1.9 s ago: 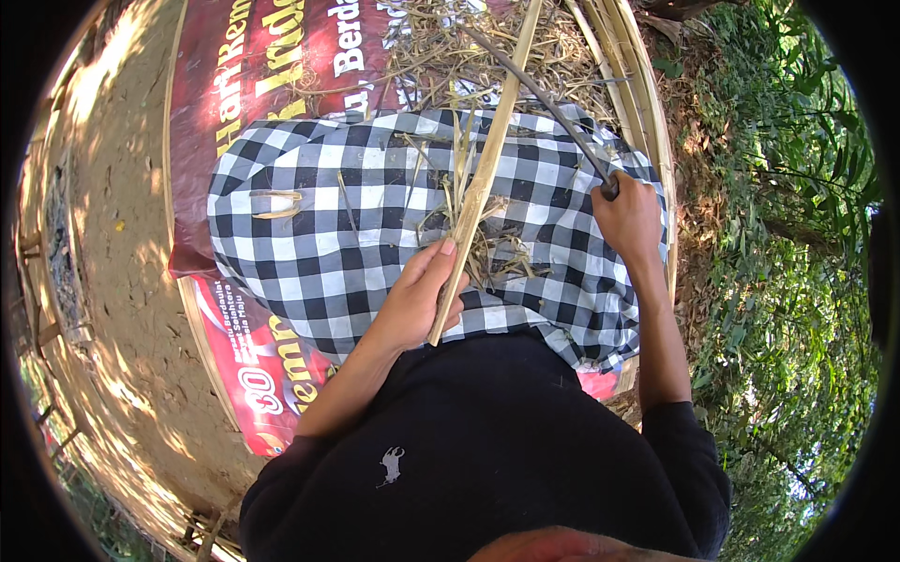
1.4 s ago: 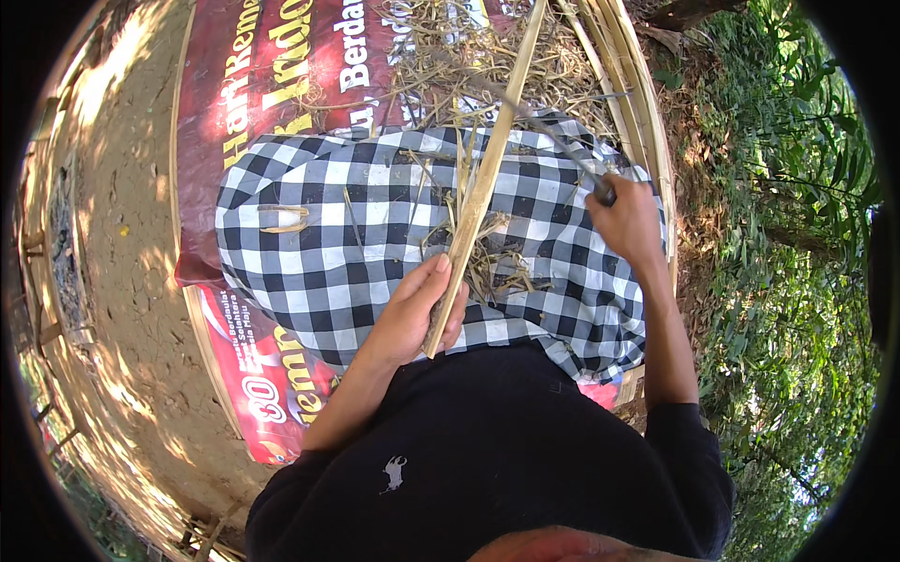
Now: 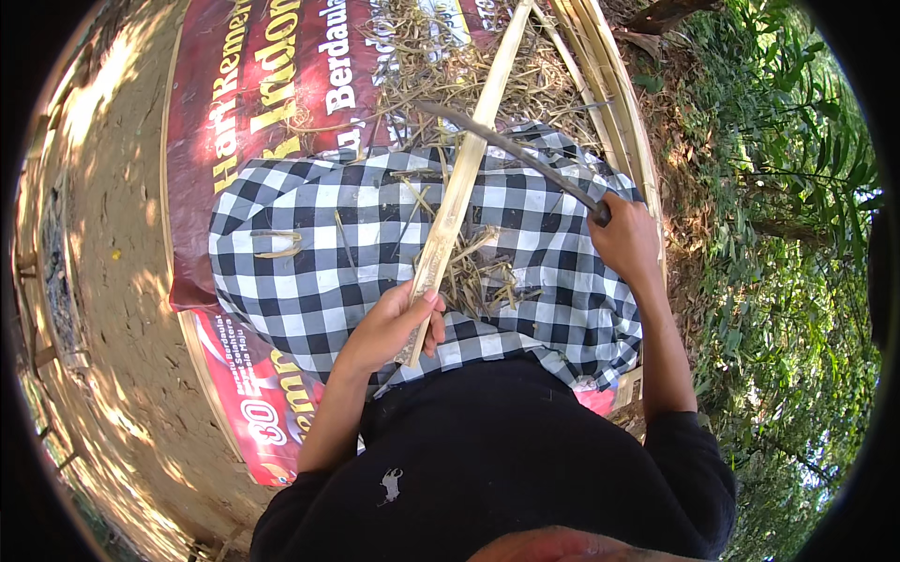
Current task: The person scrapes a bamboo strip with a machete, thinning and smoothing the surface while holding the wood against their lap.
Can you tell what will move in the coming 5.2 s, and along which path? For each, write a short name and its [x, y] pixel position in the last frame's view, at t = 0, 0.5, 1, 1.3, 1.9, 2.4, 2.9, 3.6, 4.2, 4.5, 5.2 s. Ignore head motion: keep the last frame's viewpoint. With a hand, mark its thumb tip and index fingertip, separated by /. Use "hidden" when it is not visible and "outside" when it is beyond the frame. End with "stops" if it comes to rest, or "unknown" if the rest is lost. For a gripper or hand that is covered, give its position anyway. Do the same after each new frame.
bamboo strip: [461, 183] [467, 181] [454, 205] [459, 208] [453, 190] [469, 192] [466, 196] [465, 187] [473, 199] [474, 206] [470, 197]
machete: [523, 156] [603, 218] [603, 218] [602, 221] [443, 221] [553, 105] [553, 95] [447, 230] [503, 132] [532, 118] [487, 203]
left hand: [434, 290]/[444, 304] [458, 329]/[443, 307] [428, 333]/[429, 335] [416, 309]/[435, 335] [415, 239]/[440, 282] [432, 258]/[452, 299] [423, 273]/[445, 316] [428, 263]/[443, 307] [432, 278]/[447, 322] [431, 285]/[447, 328] [415, 300]/[432, 342]
right hand: [595, 214]/[607, 217] [619, 258]/[636, 245] [624, 272]/[638, 257] [624, 275]/[637, 262] [540, 262]/[555, 254] [598, 177]/[610, 179] [603, 161]/[612, 163] [560, 247]/[567, 239] [579, 181]/[589, 179] [594, 168]/[600, 162] [579, 168]/[583, 160]

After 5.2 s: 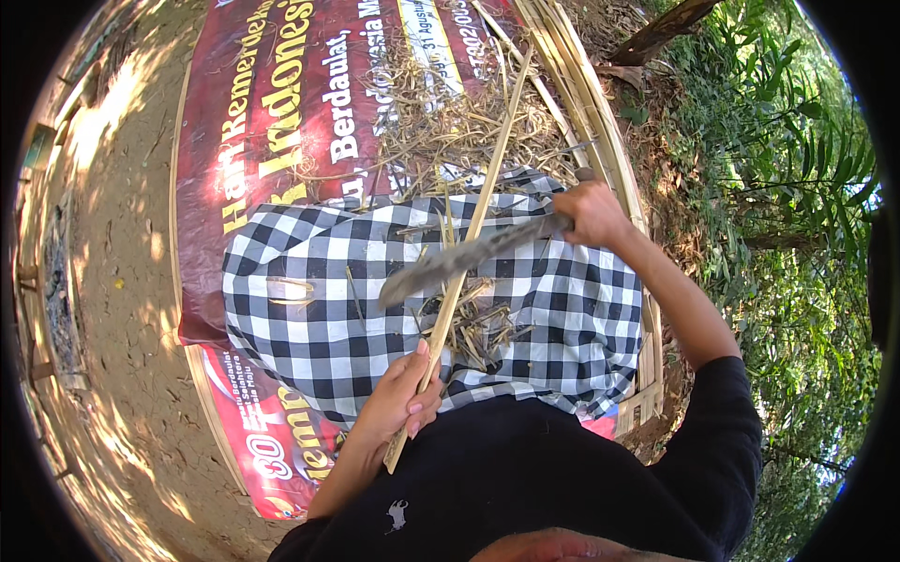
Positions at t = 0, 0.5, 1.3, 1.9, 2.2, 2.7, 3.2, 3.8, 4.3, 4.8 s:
bamboo strip: [468, 246] [468, 251] [474, 254] [462, 259] [457, 262] [457, 267] [465, 268] [451, 264] [442, 282] [448, 289]
machete: [485, 249] [455, 251] [562, 162] [438, 276] [472, 209] [485, 247] [563, 146] [501, 153] [410, 321] [466, 234]
left hand: [419, 341]/[436, 379] [417, 345]/[436, 381] [434, 352]/[448, 384] [424, 348]/[437, 380] [412, 349]/[429, 381] [404, 366]/[419, 400] [408, 370]/[421, 402] [393, 369]/[425, 387] [396, 353]/[421, 382] [418, 366]/[414, 387]
right hand: [570, 211]/[574, 203] [550, 261]/[558, 252] [601, 233]/[608, 232] [541, 284]/[551, 278] [558, 252]/[568, 249] [577, 227]/[584, 225] [591, 189]/[597, 188] [574, 197]/[586, 195] [516, 337]/[520, 325] [544, 281]/[553, 277]

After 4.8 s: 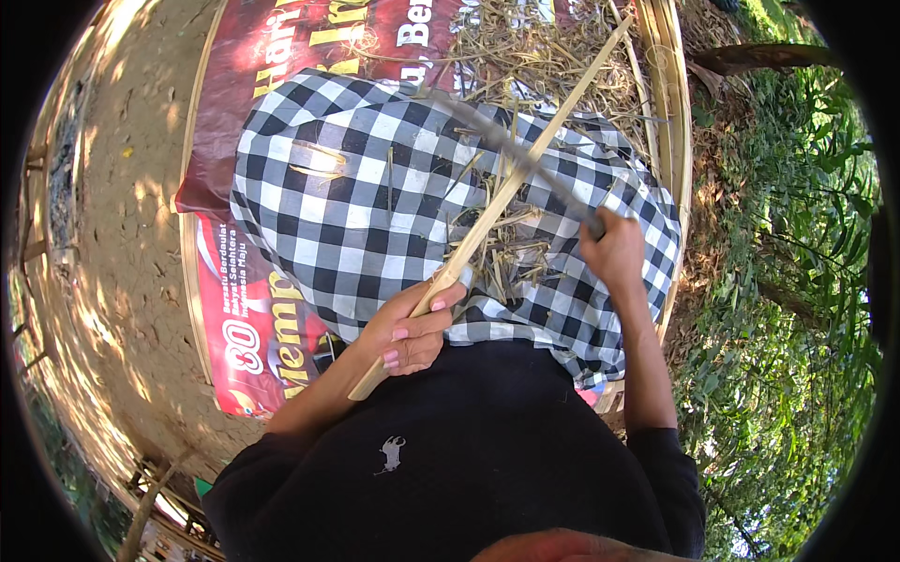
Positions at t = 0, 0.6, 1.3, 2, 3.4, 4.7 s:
bamboo strip: [499, 202] [510, 203] [522, 202] [515, 195] [505, 196] [517, 192]
machete: [520, 156] [558, 148] [603, 110] [602, 119] [499, 186] [590, 110]
left hand: [441, 279]/[433, 302] [442, 279]/[439, 313] [438, 277]/[441, 319] [426, 279]/[428, 324] [446, 258]/[444, 301] [430, 280]/[426, 324]
right hand: [586, 229]/[596, 228] [605, 236]/[616, 239] [624, 198]/[633, 201] [643, 187]/[649, 189] [577, 258]/[588, 255] [645, 176]/[652, 179]

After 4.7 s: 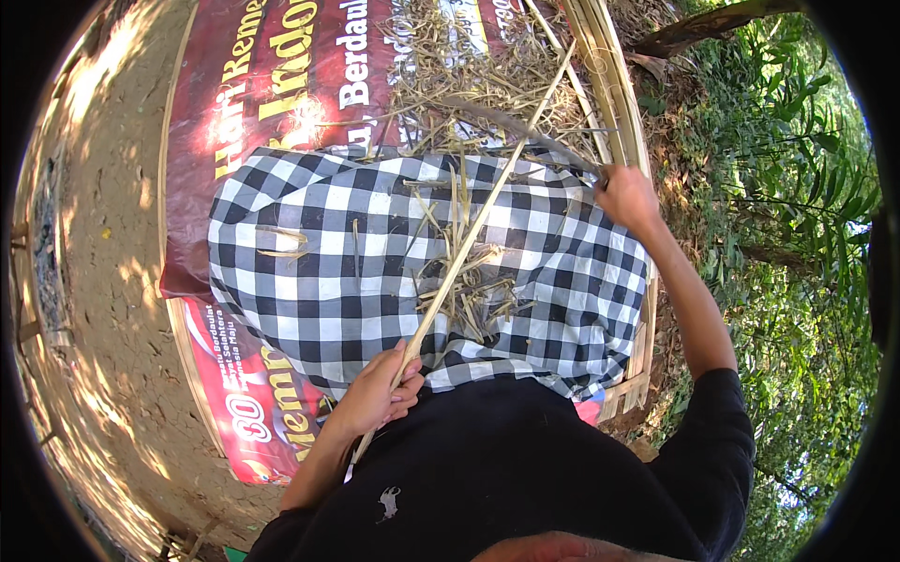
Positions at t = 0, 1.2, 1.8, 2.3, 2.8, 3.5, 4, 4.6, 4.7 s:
bamboo strip: [471, 237] [438, 224] [437, 206] [458, 203] [458, 217] [470, 228] stops
machete: [532, 135] [521, 140] [448, 184] [413, 244] [467, 186] [475, 179] [523, 144] [521, 153] [518, 155]
left hand: [406, 337]/[410, 377] [365, 336]/[384, 349] [400, 255]/[413, 278] [429, 252]/[432, 287] [431, 251]/[441, 288] [441, 267]/[448, 303] [439, 275]/[449, 303] [452, 293]/[458, 309] [451, 292]/[457, 308]
right hand: [597, 187]/[605, 188] [595, 213]/[603, 216] [531, 256]/[543, 257] [518, 260]/[529, 256] [546, 242]/[558, 243] [551, 236]/[562, 233] [570, 224]/[578, 223] [572, 228]/[582, 226] [568, 235]/[577, 232]

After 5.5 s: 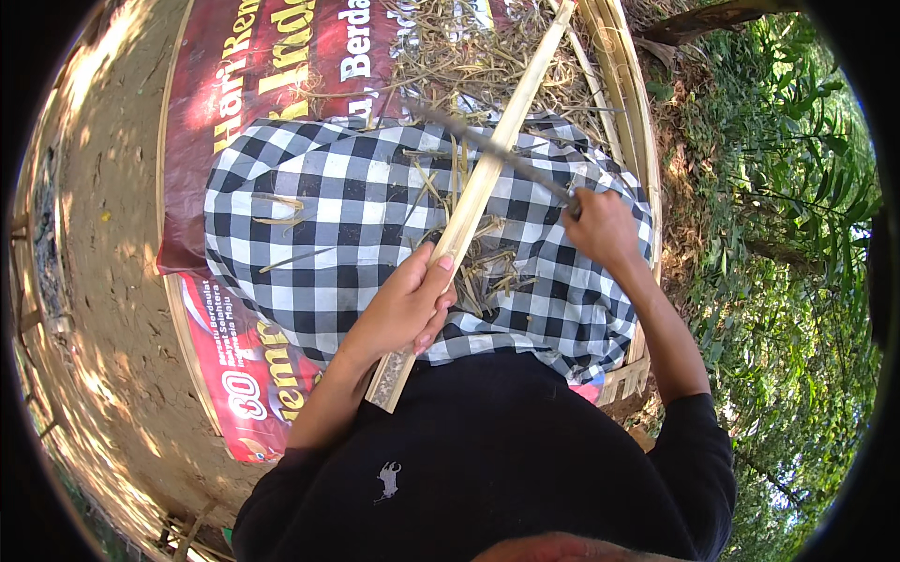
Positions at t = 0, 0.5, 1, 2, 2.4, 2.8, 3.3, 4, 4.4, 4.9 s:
machete: [499, 153] [517, 136] [540, 130] [496, 155] [454, 241] [471, 216] [531, 128] [533, 131] [464, 208] [531, 126]
left hand: [449, 262]/[456, 273] [447, 284]/[442, 302] [417, 272]/[434, 289] [434, 275]/[439, 316] [447, 279]/[438, 305] [452, 293]/[427, 311] [448, 283]/[434, 311] [427, 269]/[427, 315] [418, 271]/[425, 319] [404, 268]/[414, 318]
right hand: [572, 210]/[582, 212] [584, 193]/[593, 193] [592, 191]/[600, 190] [563, 217]/[571, 217] [568, 244]/[576, 239] [575, 230]/[581, 226] [578, 209]/[589, 208] [588, 203]/[597, 203] [573, 234]/[582, 229] [585, 206]/[593, 205]

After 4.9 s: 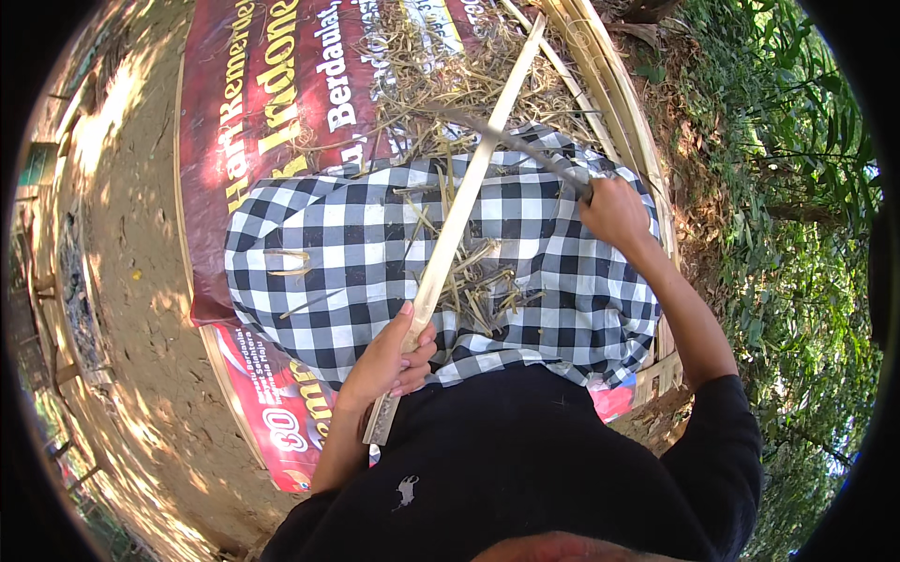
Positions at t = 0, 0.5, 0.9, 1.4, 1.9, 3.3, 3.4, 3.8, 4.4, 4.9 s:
bamboo strip: [456, 222] [454, 224] [463, 206] [473, 198] [448, 208] [413, 180] [405, 183] [378, 196] [387, 188] [443, 185]
machete: [515, 143] [540, 136] [533, 146] [581, 155] [568, 143] [525, 126] [520, 128] [497, 140] [451, 179] [451, 122]
left hand: [407, 300]/[423, 345] [409, 296]/[438, 290] [427, 219]/[447, 265] [482, 164]/[473, 175] [465, 158]/[477, 172] [422, 173]/[434, 179] [420, 181]/[419, 182] [372, 172]/[391, 184] [406, 198]/[411, 172] [455, 232]/[445, 204]
right hand: [581, 211]/[590, 209] [584, 199]/[594, 202] [597, 228]/[608, 236] [621, 258]/[629, 268] [613, 252]/[621, 262] [578, 244]/[596, 260] [575, 243]/[596, 262] [565, 249]/[584, 263] [536, 260]/[553, 266] [527, 214]/[541, 207]

